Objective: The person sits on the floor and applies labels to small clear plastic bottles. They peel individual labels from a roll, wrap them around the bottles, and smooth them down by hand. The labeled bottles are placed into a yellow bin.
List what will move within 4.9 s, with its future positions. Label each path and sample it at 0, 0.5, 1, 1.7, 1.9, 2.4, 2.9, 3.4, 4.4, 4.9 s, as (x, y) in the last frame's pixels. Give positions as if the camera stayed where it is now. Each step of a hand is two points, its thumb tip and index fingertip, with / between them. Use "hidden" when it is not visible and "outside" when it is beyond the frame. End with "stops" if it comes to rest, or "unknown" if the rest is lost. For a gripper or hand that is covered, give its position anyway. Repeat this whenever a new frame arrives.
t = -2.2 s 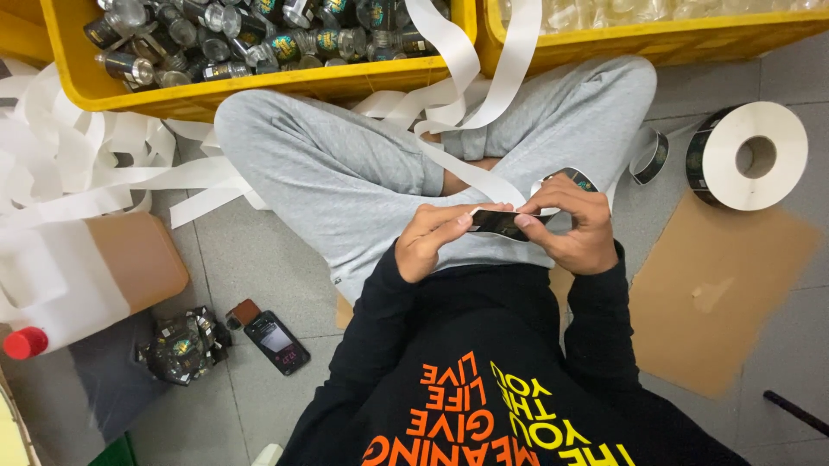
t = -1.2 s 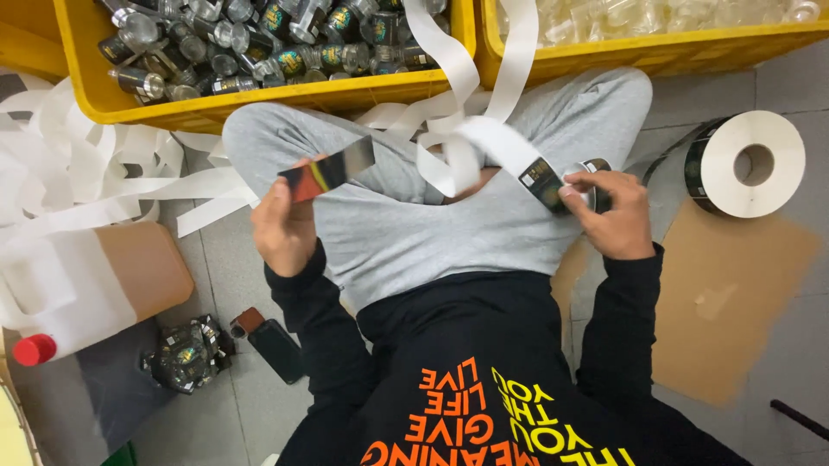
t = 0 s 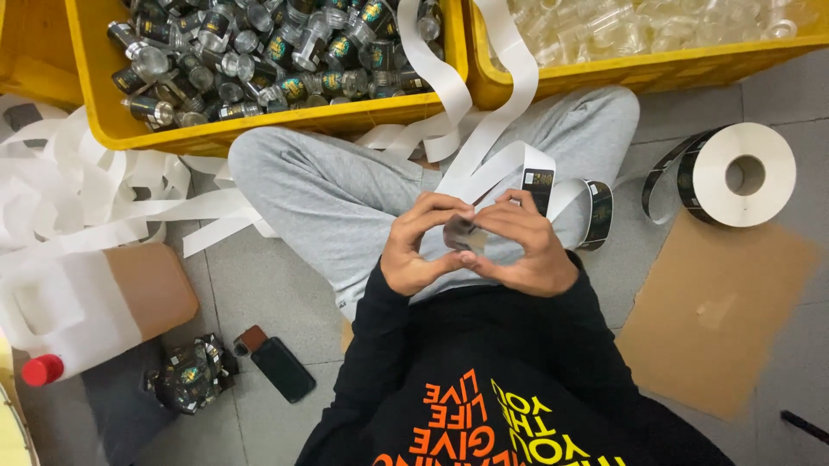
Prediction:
black printed label: (464, 234) (423, 228) (423, 226) (421, 227) (418, 226) (408, 221) (435, 218) (457, 236) (470, 255) (478, 276)
small clear plastic bottle: hidden hidden hidden hidden hidden hidden (541, 112) (500, 178) (523, 196) (495, 190)
left hand: (475, 256)/(472, 215) (434, 255)/(429, 208) (431, 250)/(431, 209) (429, 248)/(428, 206) (428, 249)/(425, 205) (418, 248)/(407, 198) (456, 252)/(438, 201) (470, 272)/(458, 221) (469, 277)/(464, 237) (477, 293)/(474, 257)
right hand: (463, 260)/(465, 222) (556, 36)/(568, 18) (523, 65)/(520, 42) (528, 70)/(520, 35) (531, 63)/(520, 36) outside (559, 101)/(539, 57) (498, 225)/(486, 127) (525, 237)/(528, 129) (505, 231)/(503, 137)

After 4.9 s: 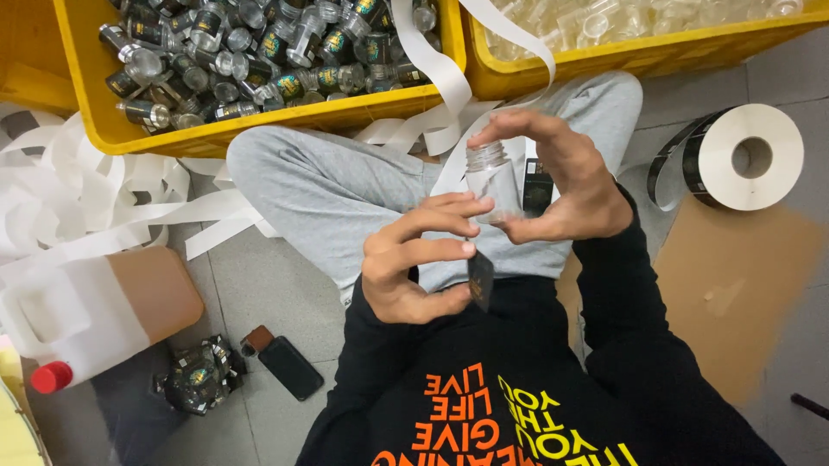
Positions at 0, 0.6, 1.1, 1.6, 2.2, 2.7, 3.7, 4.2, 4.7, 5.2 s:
black printed label: (478, 272) (468, 269) (464, 274) (463, 274) (463, 258) (469, 280) (468, 284) (473, 287) (456, 231) (471, 211)
small clear plastic bottle: (494, 183) (501, 183) (495, 182) (495, 180) (498, 185) (496, 181) (502, 189) (504, 185) (515, 188) (515, 187)
left hand: (478, 288)/(473, 254) (469, 288)/(463, 254) (463, 293)/(459, 257) (465, 287)/(457, 256) (461, 281)/(453, 241) (466, 295)/(463, 263) (469, 300)/(459, 265) (473, 302)/(467, 267) (456, 244)/(448, 220) (462, 226)/(465, 199)
right hand: (505, 224)/(500, 128) (503, 224)/(499, 139) (500, 218)/(497, 138) (497, 221)/(493, 137) (495, 229)/(506, 142) (496, 214)/(501, 135) (495, 221)/(495, 142) (492, 217)/(516, 134) stops

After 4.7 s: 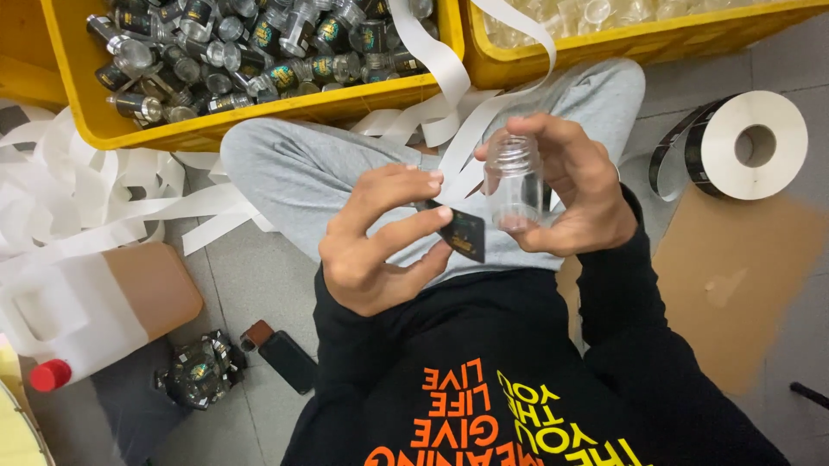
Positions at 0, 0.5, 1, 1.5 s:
black printed label: (455, 228) (469, 207) stops
left hand: (455, 241)/(446, 217) (460, 222)/(464, 195) stops

